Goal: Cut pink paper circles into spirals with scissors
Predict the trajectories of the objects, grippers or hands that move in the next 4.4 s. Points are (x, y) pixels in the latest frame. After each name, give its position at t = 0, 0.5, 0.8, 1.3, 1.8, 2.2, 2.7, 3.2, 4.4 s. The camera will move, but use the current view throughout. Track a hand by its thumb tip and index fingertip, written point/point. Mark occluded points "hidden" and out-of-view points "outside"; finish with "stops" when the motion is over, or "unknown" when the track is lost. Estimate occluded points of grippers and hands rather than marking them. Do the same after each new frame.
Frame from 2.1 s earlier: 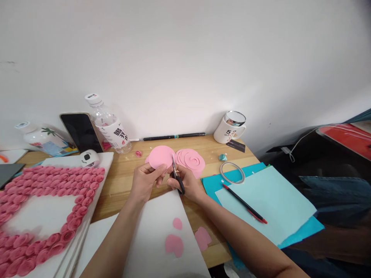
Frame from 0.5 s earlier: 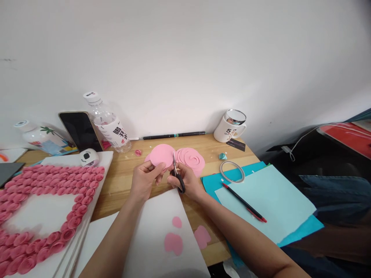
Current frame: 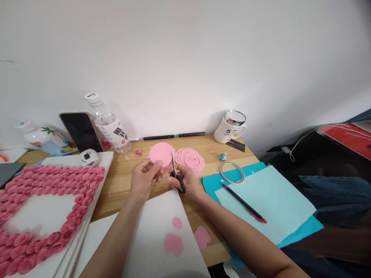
left hand: (163, 162)/(160, 169) (167, 165)/(165, 173) (169, 167)/(165, 175) (169, 167)/(167, 171) (167, 165)/(164, 171) (166, 164)/(163, 169) (168, 166)/(166, 172) (167, 166)/(164, 172) (163, 162)/(160, 168)

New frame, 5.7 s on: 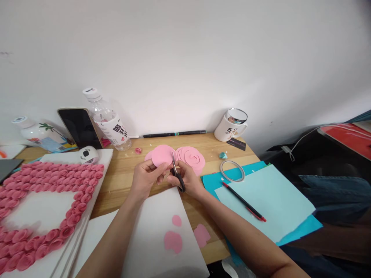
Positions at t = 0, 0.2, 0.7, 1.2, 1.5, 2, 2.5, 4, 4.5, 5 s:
left hand: (168, 164)/(167, 169) (168, 164)/(166, 170) (167, 163)/(162, 171) (163, 160)/(160, 167) (166, 161)/(166, 170) (171, 164)/(167, 175) (170, 163)/(168, 172) (169, 164)/(166, 176) (167, 163)/(166, 173) (166, 162)/(163, 173)

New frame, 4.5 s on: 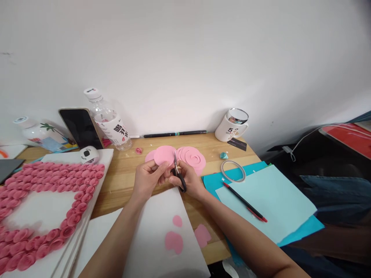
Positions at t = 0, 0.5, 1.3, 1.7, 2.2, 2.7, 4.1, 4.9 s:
left hand: (168, 163)/(166, 173) (167, 162)/(164, 173) (161, 158)/(160, 169) (167, 162)/(163, 172) (167, 163)/(164, 171) (165, 161)/(160, 171) (169, 165)/(162, 176) (166, 163)/(160, 173)

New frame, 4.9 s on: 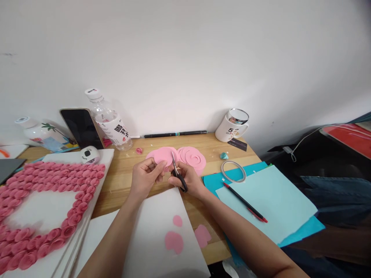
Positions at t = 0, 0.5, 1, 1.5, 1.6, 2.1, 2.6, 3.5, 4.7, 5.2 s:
left hand: (166, 162)/(160, 173) (165, 161)/(159, 173) (167, 161)/(166, 172) (170, 164)/(167, 177) (170, 164)/(166, 177) (168, 163)/(163, 176) (166, 162)/(163, 174) (170, 164)/(168, 176) (169, 163)/(168, 174) (172, 164)/(168, 180)

